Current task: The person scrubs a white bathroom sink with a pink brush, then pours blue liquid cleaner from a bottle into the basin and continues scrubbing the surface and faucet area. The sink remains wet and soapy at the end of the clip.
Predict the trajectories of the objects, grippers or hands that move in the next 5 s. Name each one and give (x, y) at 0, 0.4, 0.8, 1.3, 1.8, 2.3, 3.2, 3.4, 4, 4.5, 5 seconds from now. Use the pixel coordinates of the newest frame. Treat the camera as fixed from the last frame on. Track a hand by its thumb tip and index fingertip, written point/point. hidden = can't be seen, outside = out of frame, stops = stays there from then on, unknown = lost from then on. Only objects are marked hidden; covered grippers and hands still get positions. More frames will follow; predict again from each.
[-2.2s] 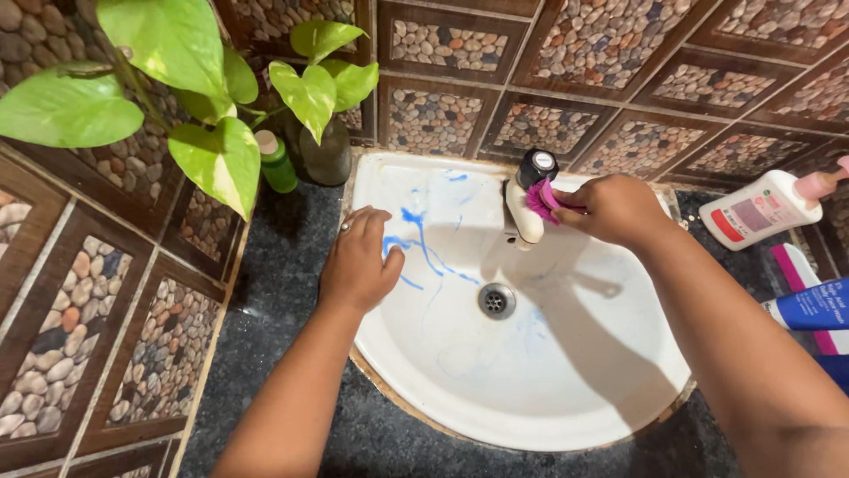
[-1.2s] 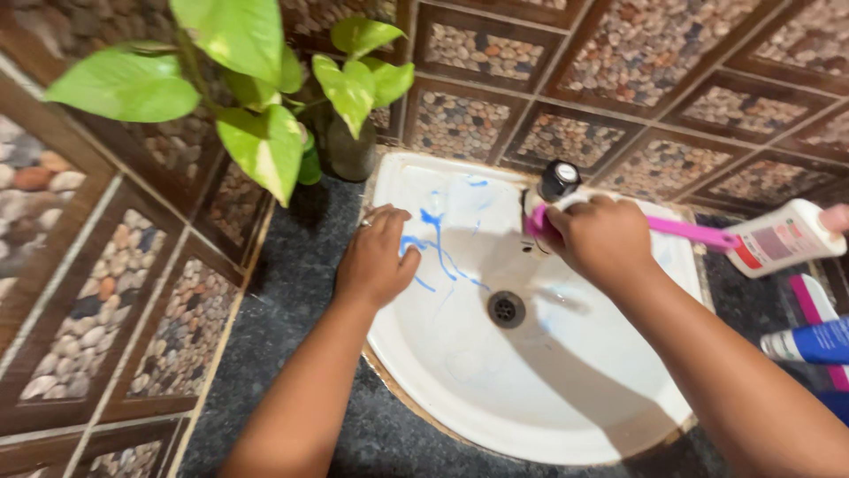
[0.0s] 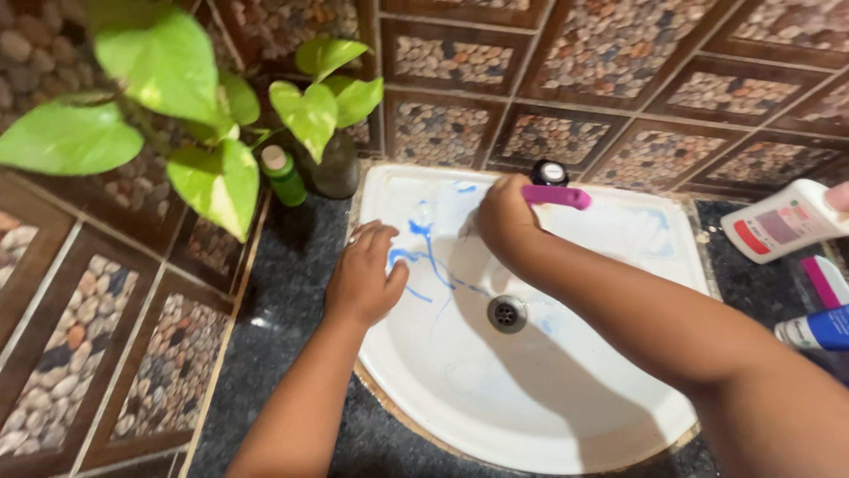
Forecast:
pink scrub brush: (531, 195) (522, 210) (534, 205) (518, 188) (628, 214) (572, 222) (564, 242) (569, 251) (569, 240) (588, 244) (569, 251)
right hand: (498, 226)/(504, 209) (491, 234)/(501, 221) (496, 232)/(503, 220) (481, 211)/(495, 197) (566, 224)/(566, 209) (564, 233)/(570, 213) (557, 229)/(557, 235) (558, 249)/(562, 240) (557, 248)/(561, 232) (567, 246)/(580, 229) (548, 257)/(570, 230)

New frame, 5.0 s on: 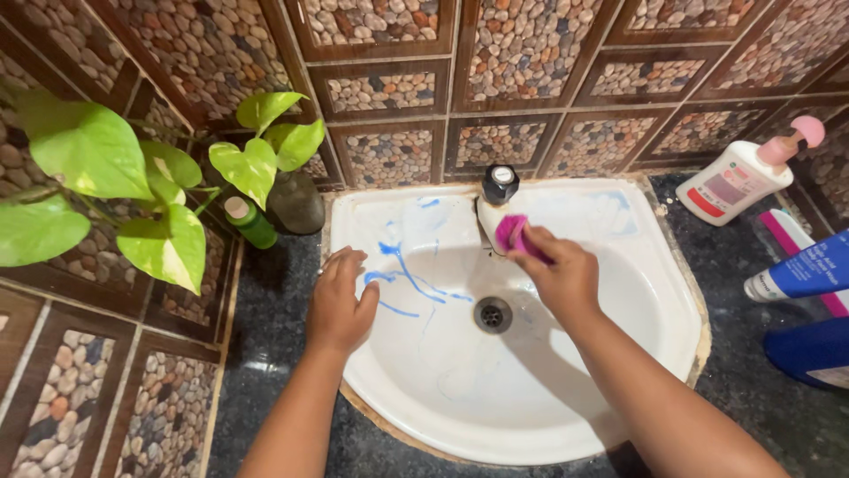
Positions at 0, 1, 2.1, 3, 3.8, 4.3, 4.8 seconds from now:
pink scrub brush: (531, 246) (534, 262) (535, 254) (425, 220) (367, 274) (409, 226) (428, 208)
left hand: (373, 282)/(365, 256) (371, 281)/(362, 254) (370, 279)/(362, 254) (344, 273)/(334, 245) (341, 281)/(328, 249) (341, 275)/(328, 243) (361, 268)/(338, 239)
right hand: (513, 254)/(529, 226) (518, 244)/(536, 225) (509, 241)/(524, 219) (418, 237)/(422, 227) (421, 232)/(431, 227) (431, 237)/(440, 234) (423, 227)/(431, 221)

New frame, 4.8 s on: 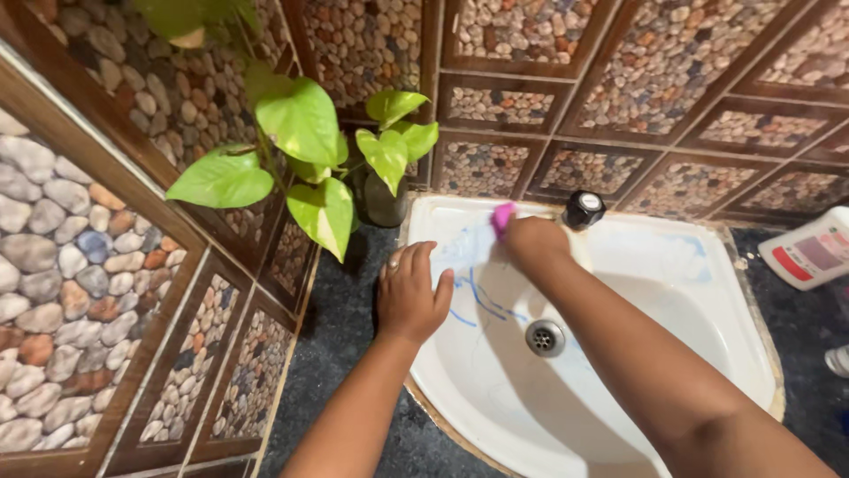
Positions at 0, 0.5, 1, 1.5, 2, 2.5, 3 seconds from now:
pink scrub brush: (509, 226) (460, 280) (422, 255) (463, 263) (474, 242) (446, 234) (431, 258)
left hand: (451, 271)/(432, 240) (465, 255)/(450, 238) (469, 237)/(449, 203) (503, 249)/(492, 234) (506, 226)/(498, 230) (482, 210)/(471, 225) (458, 237)/(454, 244)
right hand: (501, 244)/(509, 239) (474, 318)/(466, 284) (653, 421)/(640, 392) (647, 419)/(634, 392) (643, 409)/(628, 382) (635, 401)/(617, 372) (627, 396)/(610, 368)

